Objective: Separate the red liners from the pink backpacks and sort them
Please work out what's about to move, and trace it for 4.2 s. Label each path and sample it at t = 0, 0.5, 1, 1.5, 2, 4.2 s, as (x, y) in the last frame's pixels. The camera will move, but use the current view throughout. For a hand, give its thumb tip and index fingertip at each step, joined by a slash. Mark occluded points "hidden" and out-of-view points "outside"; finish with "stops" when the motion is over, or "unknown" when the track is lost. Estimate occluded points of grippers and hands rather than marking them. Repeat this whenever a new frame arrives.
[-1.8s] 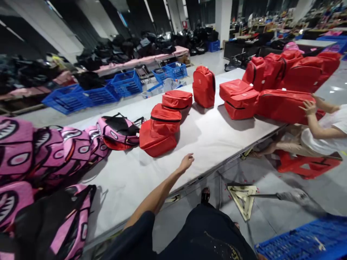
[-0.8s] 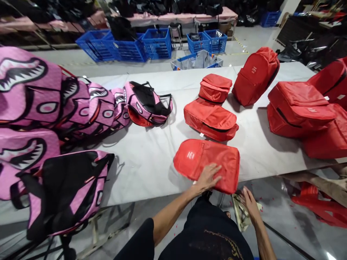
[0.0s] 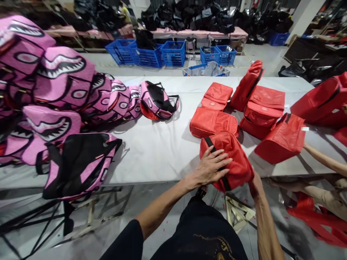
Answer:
pink shark backpack with red lining: (227, 160) (229, 154) (226, 149) (225, 149) (222, 150) outside
left hand: (226, 169)/(230, 158) (222, 156)/(213, 142) (217, 169)/(214, 163) (211, 171)/(211, 165) (208, 173)/(209, 166) (269, 239)/outside

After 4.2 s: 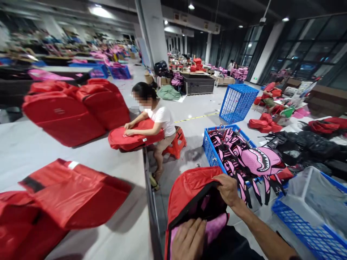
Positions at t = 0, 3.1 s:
pink shark backpack with red lining: (195, 206) (201, 194)
left hand: (197, 227)/(205, 219) (174, 188)/(178, 199)
right hand: (213, 181)/(211, 181) (206, 162)/(205, 167)

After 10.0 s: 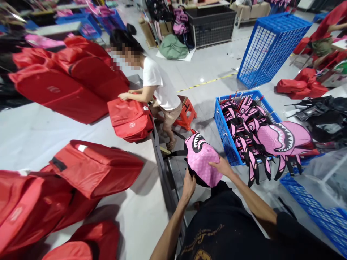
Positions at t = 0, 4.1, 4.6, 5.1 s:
pink backpack with red lining: (87, 244) outside outside outside
left hand: (196, 174)/(192, 163) outside unknown

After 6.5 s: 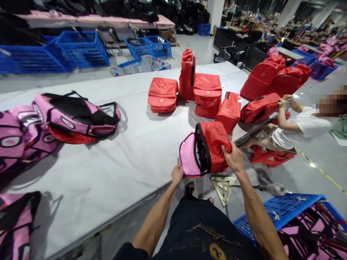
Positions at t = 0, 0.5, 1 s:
pink backpack with red lining: (206, 148) (202, 152) (237, 179)
left hand: (180, 159)/(181, 160) (198, 163)/(200, 159) unknown
right hand: (224, 143)/(226, 141) (205, 147)/(213, 132) (259, 187)/(260, 181)

